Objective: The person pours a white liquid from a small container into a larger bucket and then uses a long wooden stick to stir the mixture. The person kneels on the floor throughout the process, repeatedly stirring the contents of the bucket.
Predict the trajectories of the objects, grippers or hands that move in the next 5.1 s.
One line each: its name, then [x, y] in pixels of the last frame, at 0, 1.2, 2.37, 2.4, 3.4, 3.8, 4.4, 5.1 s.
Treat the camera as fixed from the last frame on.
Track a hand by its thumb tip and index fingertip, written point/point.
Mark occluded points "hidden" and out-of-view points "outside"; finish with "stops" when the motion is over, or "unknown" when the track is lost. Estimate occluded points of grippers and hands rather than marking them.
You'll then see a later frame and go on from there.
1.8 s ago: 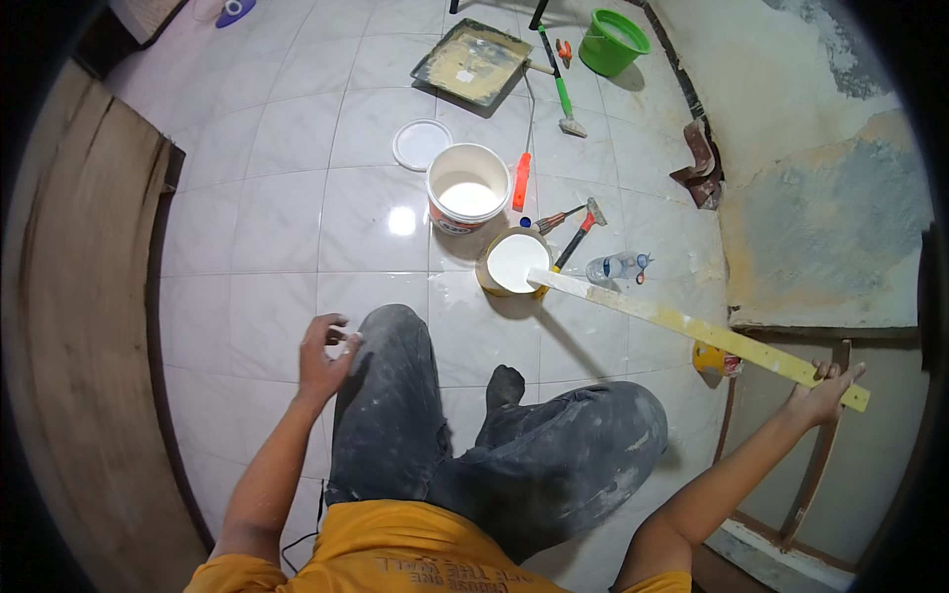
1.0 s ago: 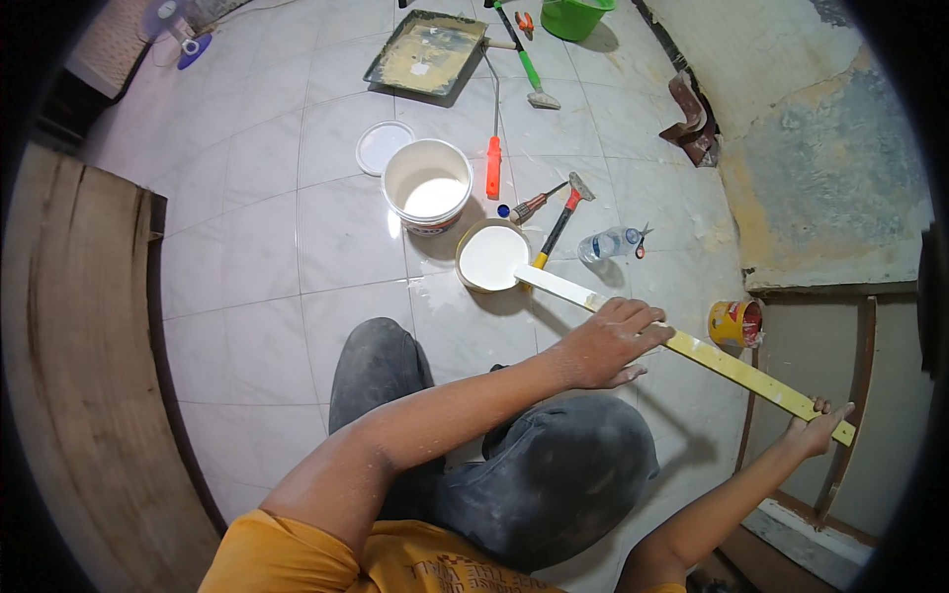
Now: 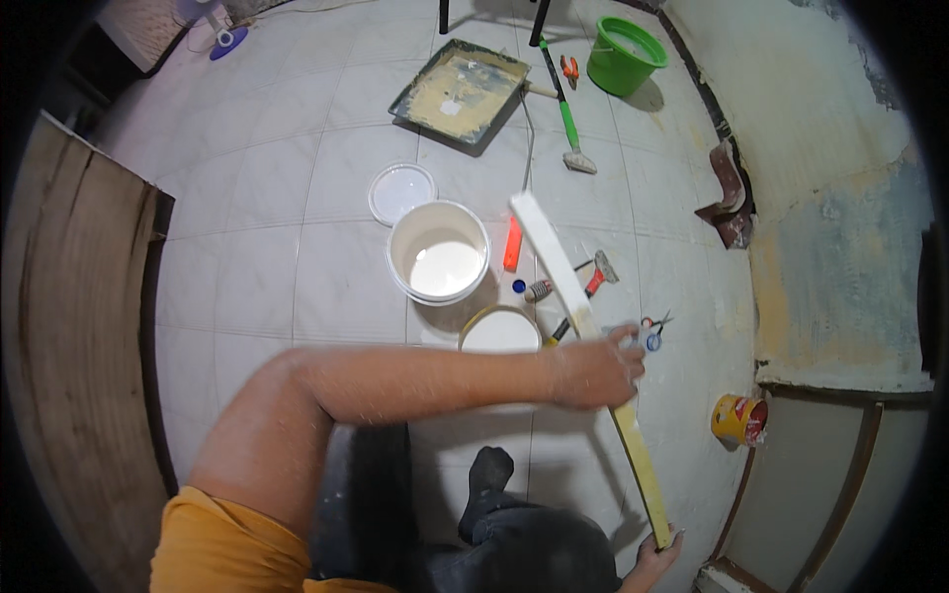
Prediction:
long yellow wooden stick: [605, 371] [487, 146] [496, 172] stops
gold Wafello tin can: [500, 332] [500, 332] [494, 351] [495, 351] [488, 347] [480, 331] [480, 337] [488, 332]
left hand: [607, 391]/[614, 389] [416, 389]/[410, 368] [468, 382]/[467, 319] [470, 382]/[469, 318] [479, 375]/[445, 313] [487, 388]/[454, 331] [487, 387]/[452, 326] [488, 359]/[462, 320]
right hand: [687, 532]/[674, 526] [499, 238]/[521, 214] [543, 348]/[529, 334] [541, 346]/[528, 331] [532, 303]/[510, 299] [523, 293]/[503, 296] [527, 290]/[505, 300] [520, 266]/[508, 288]

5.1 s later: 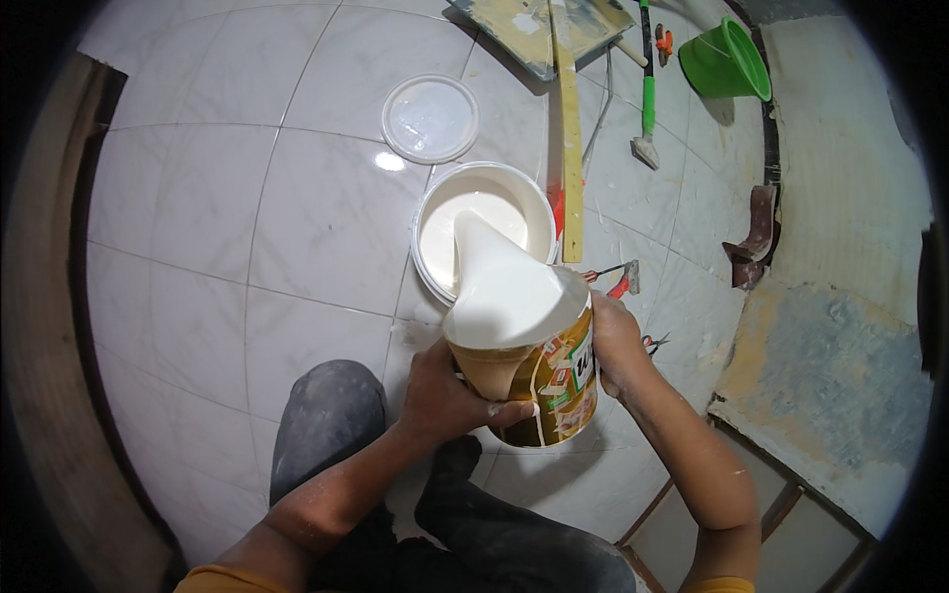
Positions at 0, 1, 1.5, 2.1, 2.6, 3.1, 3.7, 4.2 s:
gold Wafello tin can: [525, 360] [587, 269] [632, 240] [651, 276] [588, 331] [558, 335] [542, 336] [557, 377]
left hand: [529, 410]/[496, 337] [561, 280]/[579, 290] [618, 285]/[631, 267] [653, 412]/[663, 316] [564, 417]/[617, 339] [530, 404]/[571, 333] [551, 423]/[516, 328] [544, 414]/[494, 339]
right hand: [583, 287]/[553, 300] [568, 169]/[604, 206] [616, 94]/[631, 136] [638, 261]/[639, 142] [604, 422]/[571, 307] [591, 424]/[589, 328] [569, 427]/[618, 343] [623, 436]/[625, 367]

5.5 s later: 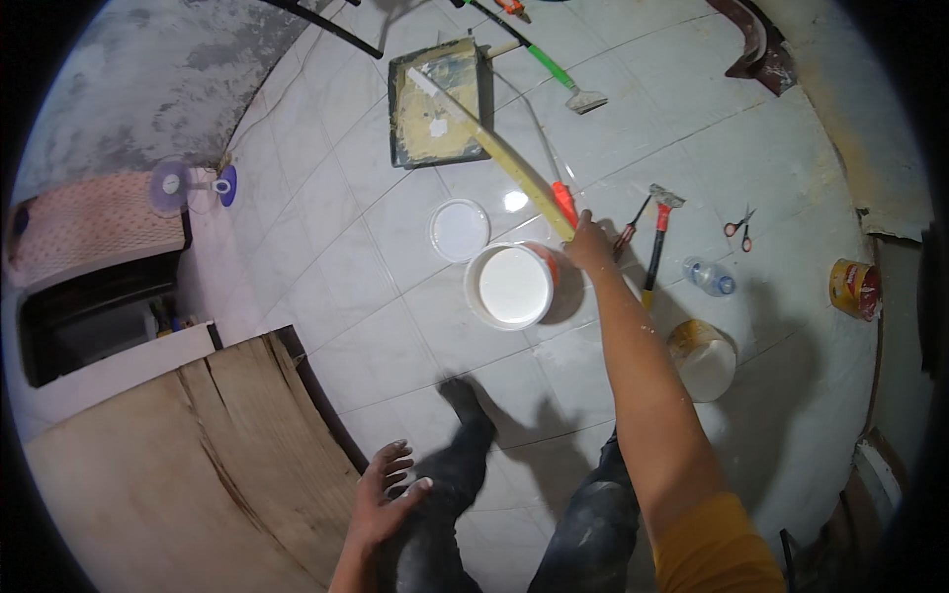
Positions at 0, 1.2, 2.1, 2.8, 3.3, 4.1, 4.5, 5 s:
long yellow wooden stick: [497, 150] [440, 444] [348, 319] [282, 328] [275, 324] [301, 316] [320, 337] [321, 348]
left hand: [430, 480]/[405, 443] [481, 564]/[525, 545] [509, 358]/[505, 326] [452, 375]/[450, 333] [456, 369]/[461, 331] [460, 326]/[464, 285] [444, 342]/[455, 300] [455, 357]/[463, 303]
right hand: [563, 243]/[584, 225] outside [345, 359]/[380, 391] [280, 389]/[293, 402] [281, 386]/[295, 395] [269, 364]/[286, 376] [280, 393]/[292, 397] [294, 413]/[307, 423]

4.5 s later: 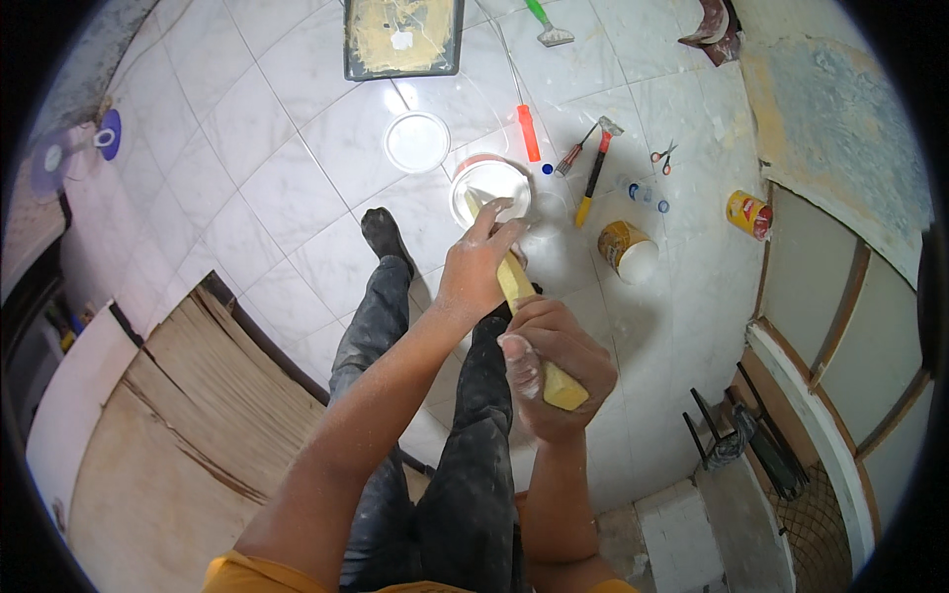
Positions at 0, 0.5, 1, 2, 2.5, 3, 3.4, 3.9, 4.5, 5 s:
long yellow wooden stick: [513, 280] [519, 290] [530, 291] [542, 296] [548, 285] [532, 280] [520, 288] [518, 294] [516, 285] [510, 296]
left hand: [512, 258]/[525, 224] [523, 269]/[536, 227] [530, 272]/[542, 234] [546, 279]/[555, 244] [549, 261]/[560, 231] [534, 250]/[545, 220] [522, 268]/[528, 234] [517, 270]/[527, 239] [517, 258]/[526, 227] [517, 271]/[522, 244]
right hand: [498, 342]/[510, 340] [509, 353]/[520, 357] [533, 352]/[535, 352] [524, 347]/[528, 349] [527, 334]/[532, 337] [512, 338]/[521, 331] [516, 343]/[521, 335] [518, 348]/[520, 340] [500, 344]/[506, 335] [477, 364]/[487, 352]

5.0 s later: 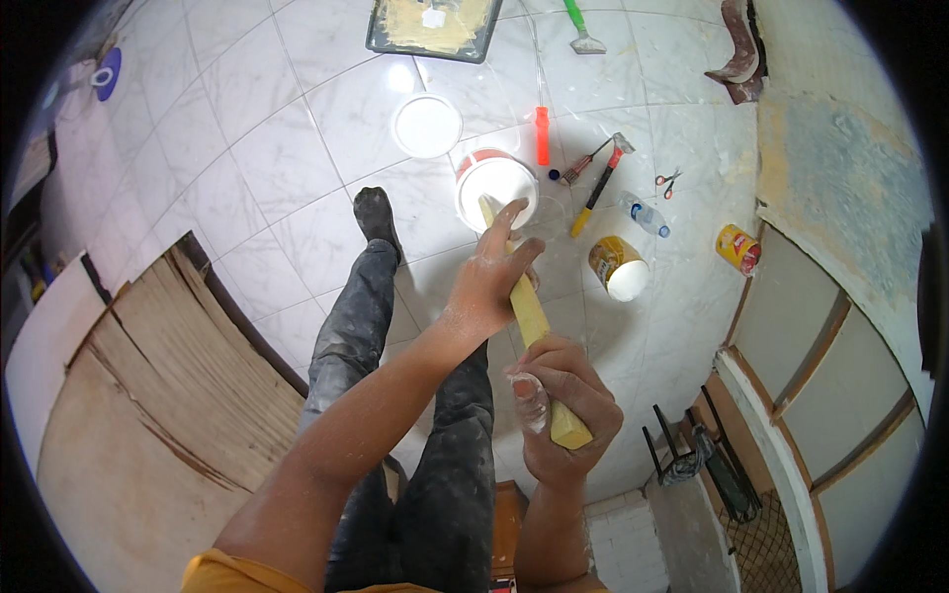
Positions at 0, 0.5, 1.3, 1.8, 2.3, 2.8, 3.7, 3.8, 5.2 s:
long yellow wooden stick: [528, 310] [515, 333] [524, 332] [549, 325] [535, 298] [530, 278] [534, 257] [533, 255] [526, 259]
left hand: [526, 280]/[537, 254] [518, 305]/[523, 284] [525, 301]/[538, 270] [546, 287]/[563, 256] [538, 250]/[526, 222] [539, 234]/[535, 202] [571, 232]/[569, 223] [568, 229]/[566, 220] [537, 252]/[537, 208]
right hand: [503, 382]/[512, 371] [476, 416]/[486, 407] [491, 416]/[504, 410] [508, 397]/[529, 401] [487, 395]/[504, 398] [541, 338]/[548, 351] [537, 328]/[544, 329] [538, 324]/[547, 325] [483, 393]/[506, 376]

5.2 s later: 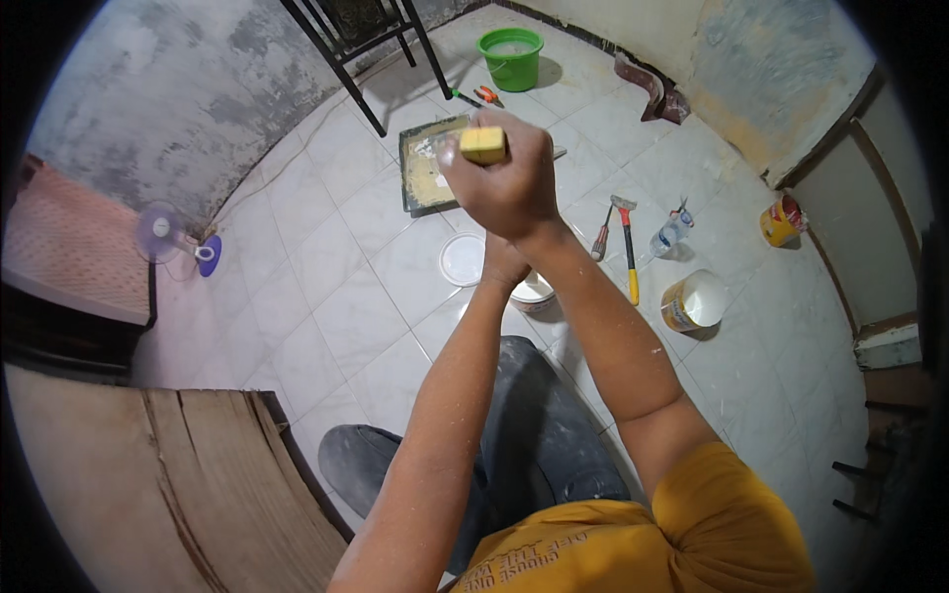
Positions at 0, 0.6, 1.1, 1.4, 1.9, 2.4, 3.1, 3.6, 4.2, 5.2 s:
long yellow wooden stick: [485, 151] [513, 167] [541, 177] [549, 175] [526, 146] [491, 170] [525, 157] [545, 209] [539, 213] [560, 231]
left hand: [553, 234]/[534, 205] [561, 236]/[551, 216] [572, 233]/[559, 207] [566, 239]/[559, 217] [574, 242]/[563, 215] [553, 228]/[541, 201] [573, 230]/[559, 206] [564, 217]/[548, 202] [567, 221]/[547, 210] [581, 243]/[570, 234]
right hand: [442, 155]/[469, 159] [453, 149]/[485, 168] [486, 151]/[517, 172] [504, 117]/[535, 147] [474, 120]/[506, 149] [444, 149]/[474, 168] [474, 129]/[507, 154] [531, 133]/[553, 154] [523, 130]/[549, 155] [565, 127]/[589, 153]

